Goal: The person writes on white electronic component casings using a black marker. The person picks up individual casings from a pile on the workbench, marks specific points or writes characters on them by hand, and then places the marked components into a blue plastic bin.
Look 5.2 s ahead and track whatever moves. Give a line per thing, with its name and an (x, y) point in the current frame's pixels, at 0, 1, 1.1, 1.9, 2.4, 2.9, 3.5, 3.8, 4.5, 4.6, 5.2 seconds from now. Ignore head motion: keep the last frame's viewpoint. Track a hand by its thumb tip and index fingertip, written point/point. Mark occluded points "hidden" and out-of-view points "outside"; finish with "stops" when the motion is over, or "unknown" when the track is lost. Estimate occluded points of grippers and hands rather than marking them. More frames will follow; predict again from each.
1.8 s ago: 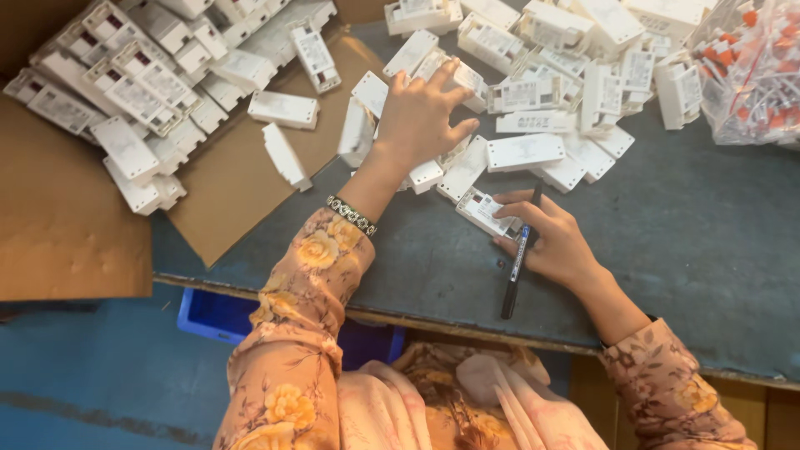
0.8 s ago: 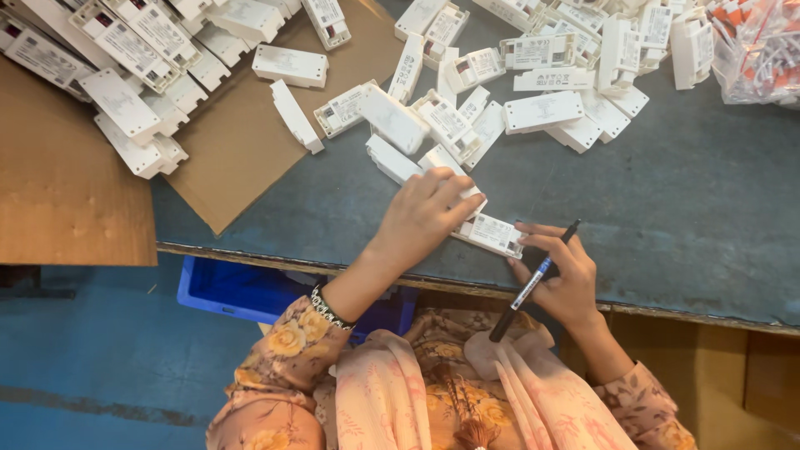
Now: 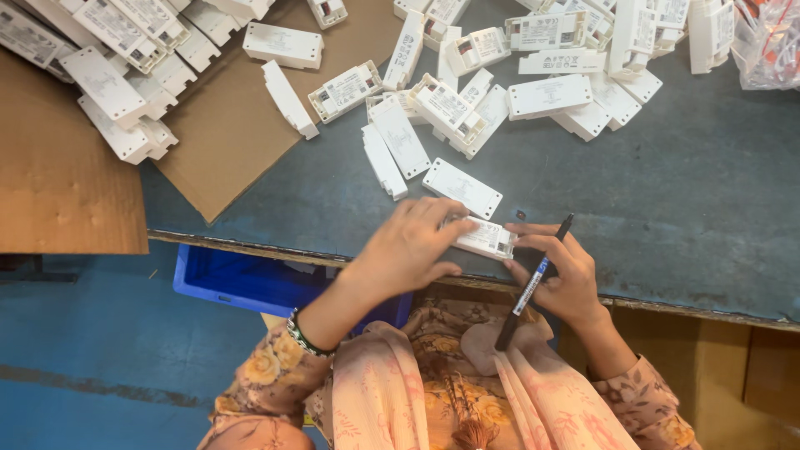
black marker pen: (534, 283) (500, 228) (508, 234) (491, 223) (483, 228) (451, 228) (515, 248) (530, 239) (473, 210) (472, 210) (570, 191)
white component casing: (480, 238) (455, 216) (454, 216) (450, 197) (439, 200) (409, 196) (406, 201) (406, 201) (413, 198) (415, 199) (438, 210)
white component casing: (462, 188) (470, 180) (469, 181) (472, 176) (458, 179) (424, 175) (424, 180) (424, 180) (427, 169) (429, 170) (446, 180)
white component casing: (384, 161) (384, 161) (380, 162) (379, 225) (395, 219) (383, 218) (383, 222) (383, 222) (399, 225) (402, 225) (428, 241)
white component casing: (400, 136) (400, 136) (400, 136) (400, 136) (391, 152) (395, 141) (451, 145) (460, 140) (435, 145) (436, 144) (452, 151)
white labelled casing: (446, 110) (446, 110) (446, 110) (446, 110) (446, 110) (446, 110) (453, 93) (463, 79) stops
left hand: (456, 263)/(471, 220) (428, 196)/(420, 187) (402, 186)/(410, 171) (394, 251)/(405, 243) (380, 141)/(403, 129) (390, 160)/(400, 110) (443, 158)/(465, 131) (442, 146)/(462, 131) (415, 251)/(380, 169) (418, 252)/(383, 170) (410, 254)/(388, 220)
right hand: (505, 261)/(519, 241) (487, 205)/(496, 196) (480, 214)/(495, 198) (455, 234)/(489, 176) (448, 238)/(478, 178) (421, 237)/(447, 175) (485, 227)/(516, 200) (498, 214)/(526, 189) (446, 208)/(452, 163) (447, 203)/(456, 156) (514, 180)/(480, 161)

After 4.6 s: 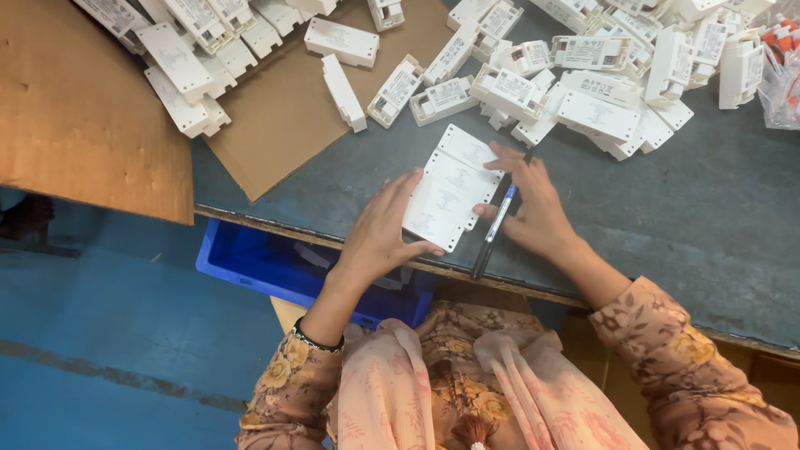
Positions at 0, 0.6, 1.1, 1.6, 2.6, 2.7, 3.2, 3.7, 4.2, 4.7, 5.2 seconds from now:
black marker pen: (499, 217) (610, 203) (554, 261) (554, 266) (556, 267) (559, 267) (559, 263) (559, 266) (559, 271) (555, 268) (559, 263)
white component casing: (444, 202) (463, 209) stops
white component casing: (460, 176) (477, 184) stops
white component casing: (429, 226) (456, 243) (464, 245) stops
white component casing: (472, 151) (489, 159) stops
left hand: (443, 254)/(418, 171) (437, 254)/(421, 219) (434, 252)/(425, 239) (440, 254)/(427, 247) stops
right hand: (475, 209)/(489, 165) (554, 188)/(520, 169) (457, 254)/(467, 251) (455, 255)/(471, 250) (455, 256)/(472, 252) (457, 257)/(471, 253) (457, 252)/(475, 248) (458, 258)/(472, 252) (460, 260)/(475, 254) (456, 255)/(474, 252) (456, 251)/(476, 248)

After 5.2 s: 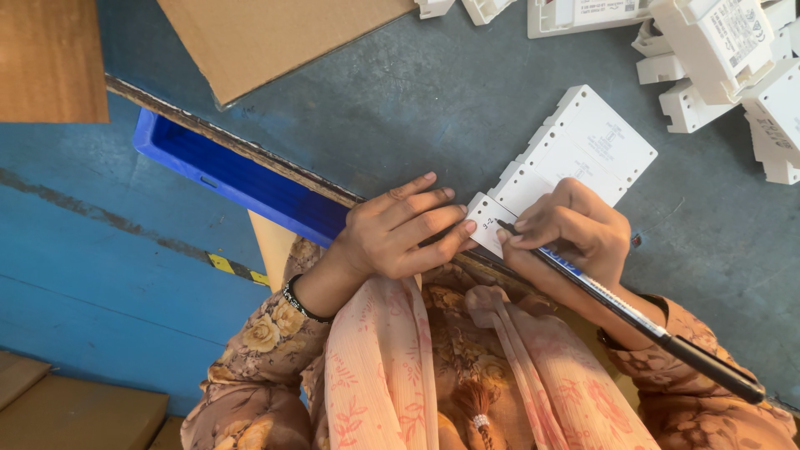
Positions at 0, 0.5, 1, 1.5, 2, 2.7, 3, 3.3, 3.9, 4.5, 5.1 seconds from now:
black marker pen: (629, 309) (623, 311) (658, 284) (644, 289) (648, 289) (649, 290) (651, 289) (653, 290) (651, 286) (700, 252) (682, 254)
left hand: (473, 231)/(460, 230) (472, 230)/(461, 229) (494, 261)/(505, 190) (493, 256)/(501, 190) (493, 258)/(500, 190) (491, 253)/(501, 188) (492, 255)/(501, 190) (493, 257)/(500, 190) (492, 255)/(500, 189) (502, 275)/(514, 172) (493, 271)/(518, 170)
right hand: (497, 233)/(525, 242) (498, 233)/(523, 242) (522, 216)/(548, 221) (512, 216)/(541, 222) (514, 215)/(541, 223) (516, 215)/(544, 223) (518, 214)/(547, 221) (519, 213)/(548, 222) (522, 209)/(550, 217) (561, 192)/(591, 201) (543, 185)/(571, 189)

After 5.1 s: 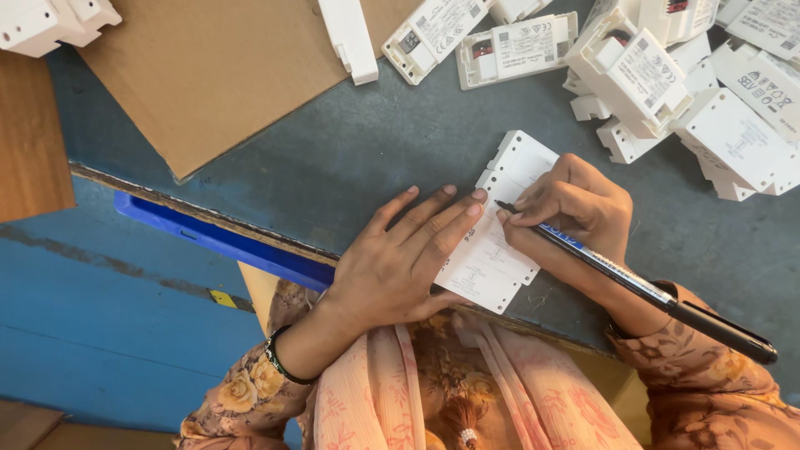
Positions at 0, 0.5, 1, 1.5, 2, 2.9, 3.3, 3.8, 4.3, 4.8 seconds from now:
black marker pen: (635, 279) (639, 278) (648, 279) (645, 281) (646, 284) (659, 263) (684, 216) (637, 269) (562, 253) (555, 244)
white component casing: (476, 280) (478, 280) (478, 279) (478, 281) (479, 281) (478, 281) (478, 281) (460, 311) (442, 304) (439, 301)
left hand: (465, 302)/(472, 208) (466, 303)/(473, 208) (468, 303)/(472, 209) (468, 302)/(473, 210) (470, 303)/(472, 210) (475, 312)/(471, 205) (493, 341)/(485, 175) (475, 327)/(470, 191) (451, 322)/(439, 186) (450, 315)/(438, 180)
right hand: (503, 217)/(527, 220) (505, 215)/(528, 218) (507, 216)/(534, 221) (508, 213)/(534, 218) (509, 212)/(536, 219) (522, 204)/(549, 214) (537, 169)/(562, 175) (510, 199)/(530, 202) (483, 203)/(501, 203) (477, 199)/(492, 199)

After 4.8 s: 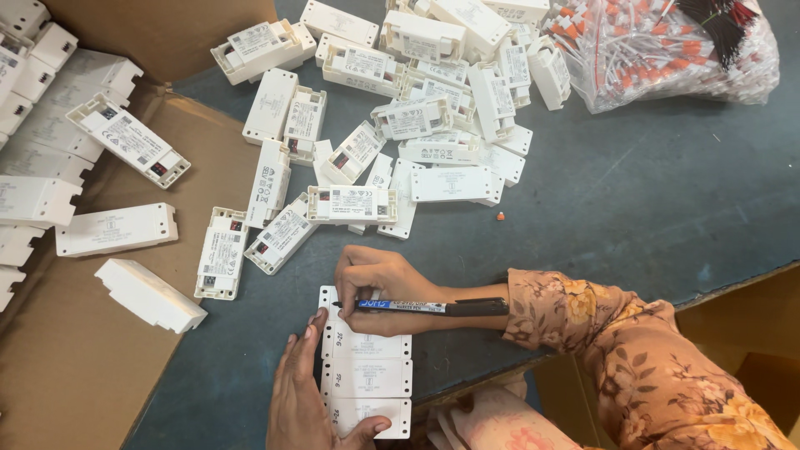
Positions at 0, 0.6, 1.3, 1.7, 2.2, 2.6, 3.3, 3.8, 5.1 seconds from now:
black marker pen: (421, 306) (417, 301) (415, 279) (444, 263) (541, 318) (498, 370) (484, 382) (489, 377) (495, 386)
white component casing: (366, 378) (366, 378) (366, 378) (366, 378) (371, 383) (370, 363) (366, 389) (361, 400) hidden
white component casing: (368, 340) (368, 340) (368, 340) (368, 340) (371, 344) (370, 331) (363, 349) (347, 363) hidden
white component casing: (368, 418) (366, 416) (364, 410) (365, 412) (368, 415) (368, 401) (359, 429) (367, 435) hidden
left hand: (386, 421)/(306, 329) (381, 412)/(302, 331) (377, 397)/(298, 320) (385, 396)/(311, 318) (391, 411)/(319, 316) (376, 445)/(300, 349) (355, 440)/(407, 345) (364, 447)/(398, 367) (350, 407)/(318, 362)
right hand: (346, 319)/(352, 312) (343, 318)/(351, 310) (340, 299)/(353, 292) (366, 279)/(378, 272) (502, 295)/(455, 285) (436, 343)/(443, 327) (420, 373)/(420, 354) (423, 373)/(422, 358) (427, 385)/(423, 369)

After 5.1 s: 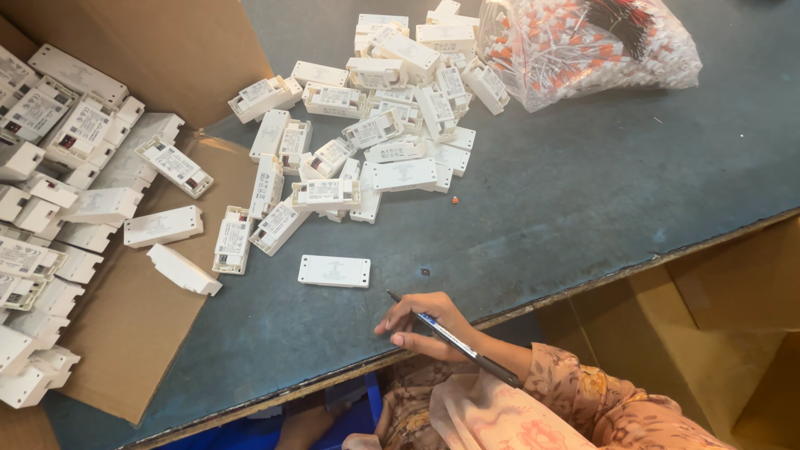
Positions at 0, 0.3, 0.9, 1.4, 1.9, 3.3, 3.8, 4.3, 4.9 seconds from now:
black marker pen: (454, 339) (452, 339) (452, 341) (461, 336) (457, 344) (556, 300) (552, 291) (553, 294) (564, 289)
left hand: (356, 400)/(329, 361) (368, 416)/(347, 366) (413, 439)/(408, 367) (359, 356)/(351, 346) (350, 327)/(342, 328) unknown
right hand: (394, 338)/(392, 327) (393, 339)/(390, 329) (392, 341)/(389, 330) (406, 330)/(405, 323) (395, 337)/(396, 329) (516, 278)/(524, 271) (516, 292)/(526, 284) (520, 282)/(526, 277) (530, 248)/(536, 247)

